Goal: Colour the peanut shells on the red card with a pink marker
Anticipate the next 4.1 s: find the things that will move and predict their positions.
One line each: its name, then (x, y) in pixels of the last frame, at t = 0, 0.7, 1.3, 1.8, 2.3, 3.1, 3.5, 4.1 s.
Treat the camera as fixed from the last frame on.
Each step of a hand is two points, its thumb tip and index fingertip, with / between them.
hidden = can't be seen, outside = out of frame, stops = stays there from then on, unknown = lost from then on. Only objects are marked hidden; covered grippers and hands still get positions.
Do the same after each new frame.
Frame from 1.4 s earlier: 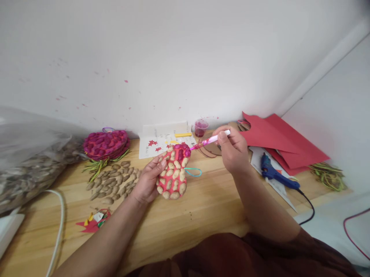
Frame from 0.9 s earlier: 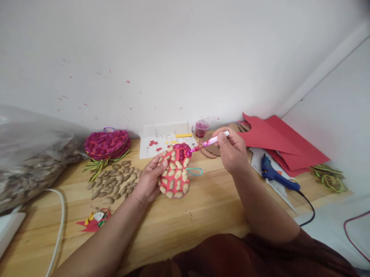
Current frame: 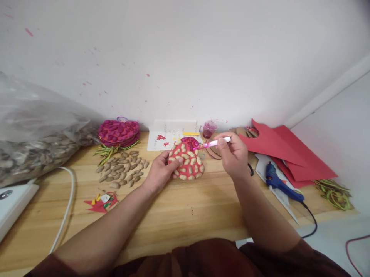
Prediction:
pink marker with white barrel: (213, 143) (208, 149) (205, 156) (206, 159) (205, 159) (201, 160) (200, 160) (204, 157)
right hand: (219, 138)/(215, 140) (210, 151)/(207, 149) (207, 156)/(203, 155) (204, 160)/(200, 159) (205, 159)/(201, 158) (200, 162)/(197, 161) (199, 161)/(197, 161) (202, 158)/(201, 158)

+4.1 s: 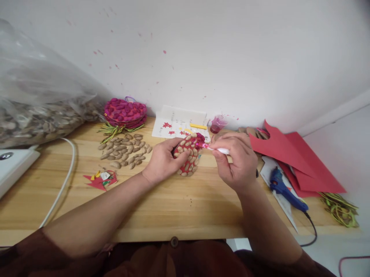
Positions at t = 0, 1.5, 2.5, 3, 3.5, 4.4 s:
right hand: (212, 150)/(210, 149) (218, 144)/(215, 143) (207, 151)/(204, 152) (207, 152)/(206, 152) (208, 151)/(206, 151) (211, 148)/(207, 147)

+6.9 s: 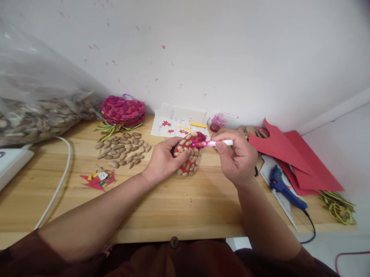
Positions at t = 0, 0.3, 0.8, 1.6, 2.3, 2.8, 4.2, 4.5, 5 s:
pink marker with white barrel: (212, 143) (214, 143) (212, 143) (214, 141) (213, 143) (216, 142) (223, 138) stops
right hand: (218, 143)/(215, 141) (218, 143)/(215, 141) (218, 143)/(214, 142) (220, 141)/(216, 140) (216, 143)/(213, 142) (220, 142)/(217, 140) (231, 133)/(226, 136) stops

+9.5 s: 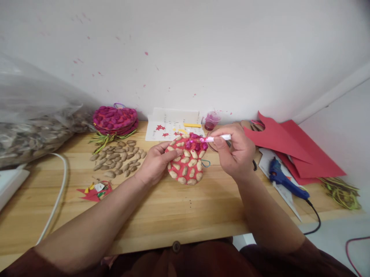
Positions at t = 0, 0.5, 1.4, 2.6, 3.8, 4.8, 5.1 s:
pink marker with white barrel: (211, 139) (210, 139) (214, 136) (215, 135) (218, 133) (213, 137) (213, 138)
right hand: (215, 138)/(211, 138) (216, 138)/(212, 138) (222, 131)/(217, 133) (222, 129)/(217, 131) (226, 128)/(220, 131) (219, 135)/(214, 135) (219, 135)/(214, 134)

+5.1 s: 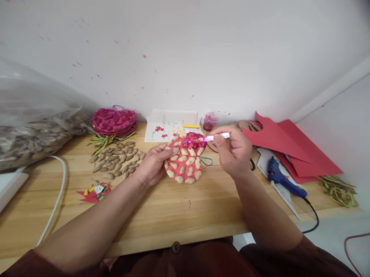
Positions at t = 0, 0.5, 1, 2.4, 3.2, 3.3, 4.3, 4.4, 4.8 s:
pink marker with white barrel: (210, 138) (213, 136) (213, 135) (206, 140) (217, 115) (216, 116) (224, 126) (217, 132) (223, 142)
left hand: (183, 150)/(180, 148) (182, 152)/(181, 149) (183, 151)/(182, 148) (183, 150)/(181, 149) (183, 152)/(181, 148) (183, 151)/(181, 148) (186, 152)/(184, 147) (185, 153)/(184, 145) (186, 155)/(186, 144)
right hand: (217, 136)/(212, 135) (220, 133)/(215, 133) (220, 133)/(214, 133) (212, 138)/(208, 137) (215, 111)/(216, 116) (214, 112)/(215, 117) (238, 115)/(231, 123) (232, 124)/(225, 129) (228, 141)/(224, 139)

